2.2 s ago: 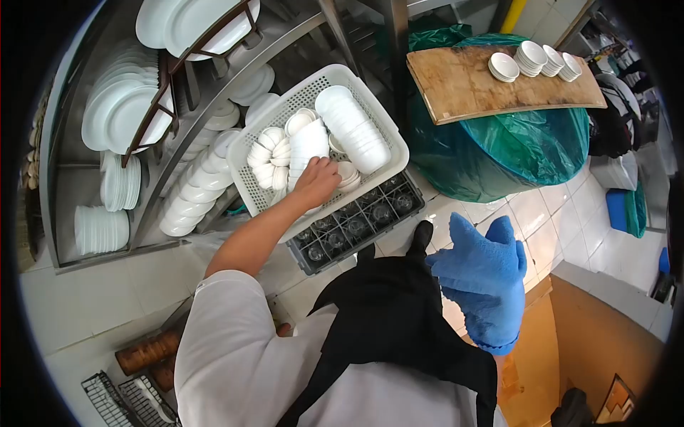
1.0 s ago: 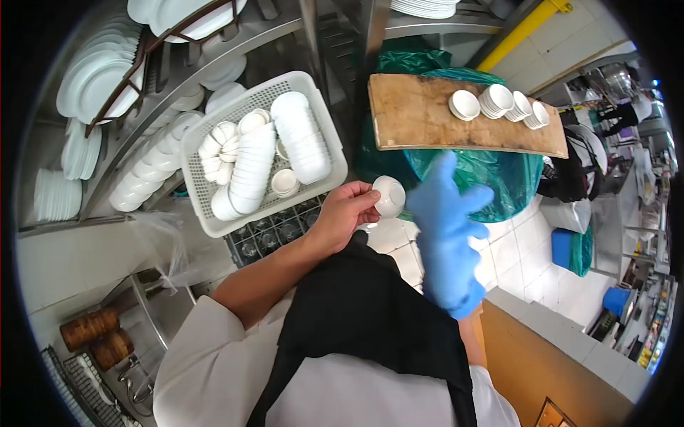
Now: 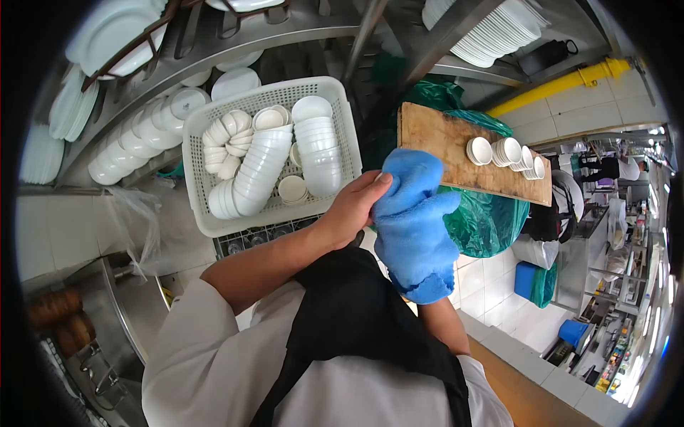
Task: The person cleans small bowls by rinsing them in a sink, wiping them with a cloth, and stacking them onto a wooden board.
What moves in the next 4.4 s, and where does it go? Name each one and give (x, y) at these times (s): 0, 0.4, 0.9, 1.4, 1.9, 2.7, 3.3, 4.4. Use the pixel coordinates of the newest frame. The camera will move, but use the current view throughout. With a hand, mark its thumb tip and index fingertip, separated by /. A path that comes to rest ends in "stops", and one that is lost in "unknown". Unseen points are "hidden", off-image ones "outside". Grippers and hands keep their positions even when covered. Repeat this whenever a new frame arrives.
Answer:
blue cloth: (415, 224) (483, 251) (525, 277) (532, 260) (501, 252) (460, 247) (468, 257) hidden
small white bowl: (418, 199) (420, 188) (474, 148) (484, 153) stops
small white bowl: (292, 189) (292, 189) (292, 189) (292, 189) (292, 189) (292, 186) (292, 184) (439, 169)
left hand: (388, 171)/(401, 177) (429, 168)/(432, 172) (486, 139)/(477, 126) (487, 166)/(488, 140) (423, 169)/(418, 155) (299, 187)/(292, 187) (290, 177)/(287, 184) (447, 190)/(431, 156)
right hand: (392, 222)/(390, 205) (470, 247)/(486, 222) (510, 275)/(530, 256) (518, 268)/(536, 241) (489, 252)/(501, 216) (446, 257)/(457, 217) (455, 239)/(452, 218) unknown

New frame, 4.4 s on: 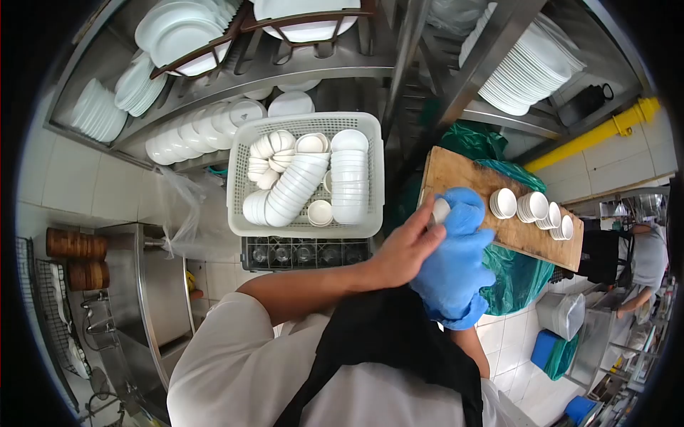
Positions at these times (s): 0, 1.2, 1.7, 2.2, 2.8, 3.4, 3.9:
small white bowl: (439, 210) (508, 202) stops
larger white bowl: (349, 142) (349, 142) (349, 142) (354, 141) (288, 134) (223, 314) (192, 373)
left hand: (443, 232)/(436, 198) (477, 168)/(470, 160) (335, 136)/(333, 134) (337, 127)/(339, 122) (268, 135)/(263, 134) (209, 320)/(207, 321) (191, 383)/(191, 384)

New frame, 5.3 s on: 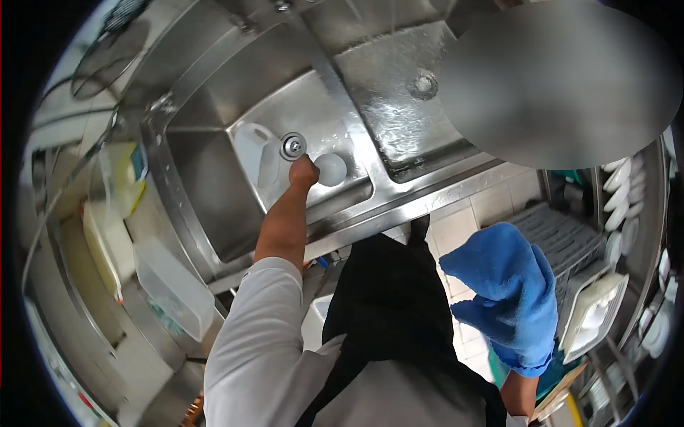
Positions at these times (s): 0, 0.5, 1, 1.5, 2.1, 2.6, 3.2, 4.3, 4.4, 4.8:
blue cloth: (508, 294) (497, 311) (537, 375) (524, 419) (532, 412) (556, 402) (545, 409) (536, 419) (541, 416) (548, 417)
small white bowl: hidden hidden hidden hidden hidden (572, 329) (582, 344) (551, 405) stops
left hand: (311, 165)/(306, 161) (342, 175)/(344, 165) (343, 106)/(340, 92) (406, 233)/(409, 227) (563, 330)/(563, 325) (575, 325)/(575, 325) (582, 344)/(582, 342) (549, 408)/(557, 399) (558, 402)/(557, 395) (558, 399)/(555, 399)
right hand: (478, 310)/(510, 250) (467, 318)/(503, 282) (516, 376)/(545, 348) (530, 409)/(544, 408) (541, 403)/(544, 405) (562, 391)/(563, 393) (551, 401)/(550, 404) (546, 410)/(548, 412) (550, 407)/(553, 409) (558, 411)/(556, 412)

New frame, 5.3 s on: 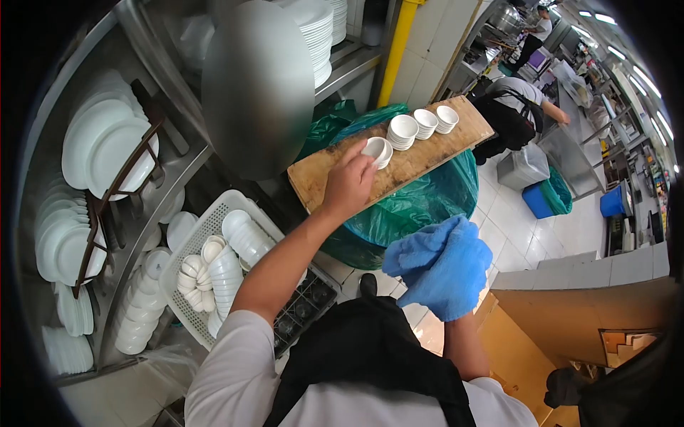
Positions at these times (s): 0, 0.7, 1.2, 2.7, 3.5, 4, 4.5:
blue cloth: (442, 265) (406, 165) (408, 172) (412, 184) (467, 208) (478, 210) (417, 185)
small white bowl: (373, 151) (364, 132) (361, 132) (350, 124) (405, 125) stops
left hand: (374, 162)/(371, 157) (370, 138)/(364, 134) (368, 139)/(363, 133) (358, 132)/(353, 130) (410, 137)/(406, 128) (381, 137)/(379, 129) (388, 146)/(386, 138)
right hand: (419, 254)/(446, 231) (387, 154)/(391, 143) (383, 169)/(387, 163) (390, 172)/(391, 163) (446, 217)/(456, 193) (458, 219)/(466, 197) (403, 198)/(410, 188)

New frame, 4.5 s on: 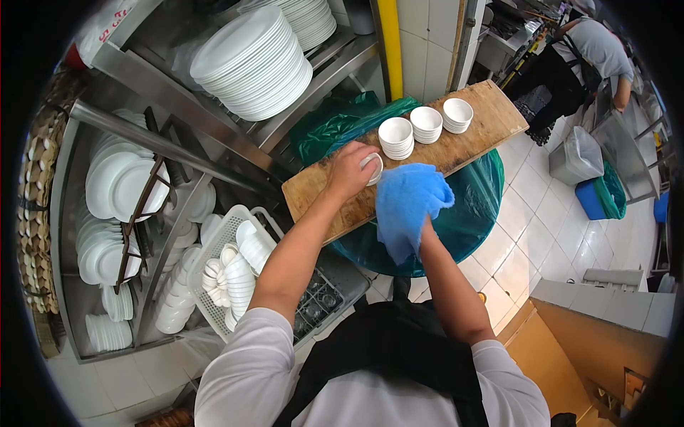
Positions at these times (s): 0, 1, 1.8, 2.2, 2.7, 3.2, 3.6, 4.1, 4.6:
blue cloth: (409, 205) (403, 200) (445, 266) (442, 265) (440, 275) (352, 332) (233, 351) (220, 356) (256, 337)
small white bowl: (370, 167) (372, 164) (373, 167) (374, 166) (368, 158) (350, 165) stops
small white bowl: (271, 295) (271, 295) (271, 295) (271, 295) (271, 295) (271, 295) (264, 296) (255, 296) (243, 297)
left hand: (377, 158)/(376, 147) (373, 152)/(373, 146) (379, 185)/(377, 150) (382, 178)/(372, 145) (379, 177)/(361, 132) (287, 266)/(282, 261) (276, 295)/(275, 297) (275, 290)/(276, 290) (239, 299)/(244, 303)
right hand: (390, 221)/(400, 209) (383, 213)/(393, 202) (432, 270)/(439, 260) (421, 267)/(427, 255) (420, 283)/(427, 268) (330, 333)/(316, 315) (243, 362)/(221, 354) (218, 357)/(206, 344) (244, 326)/(235, 311)

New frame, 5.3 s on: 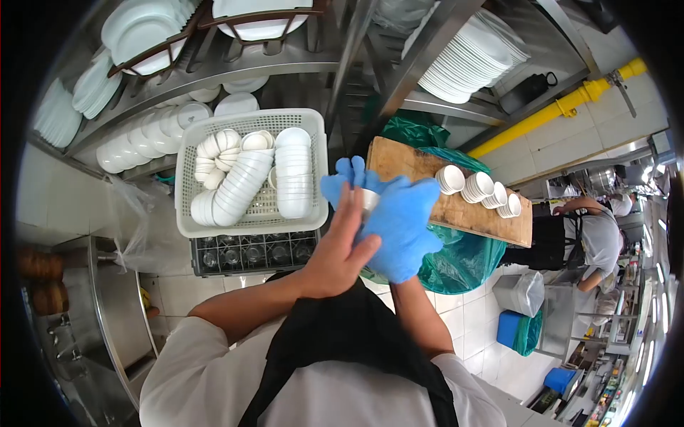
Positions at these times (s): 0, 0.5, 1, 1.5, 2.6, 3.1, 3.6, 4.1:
blue cloth: (393, 222) (450, 247) (453, 200) (493, 254) (422, 247) (427, 267) (404, 251) (449, 278)
small white bowl: (368, 201) (445, 202) (450, 188) (454, 177) stops
small white bowl: (255, 142) (255, 142) (255, 142) (255, 142) (261, 145) (256, 148) (357, 206) (442, 260)
left hand: (371, 232)/(358, 185) (386, 246)/(394, 225) (361, 248)/(363, 239) (265, 181)/(256, 169) (269, 148)/(256, 144) (252, 144)/(247, 143) (346, 209)/(349, 209) (435, 235)/(439, 225)
right hand: (366, 209)/(384, 192) (439, 223)/(447, 211) (452, 185)/(458, 176) (509, 214)/(513, 213) (438, 224)/(447, 217) (441, 251)/(447, 239) (410, 221)/(425, 203) (471, 241)/(473, 242)

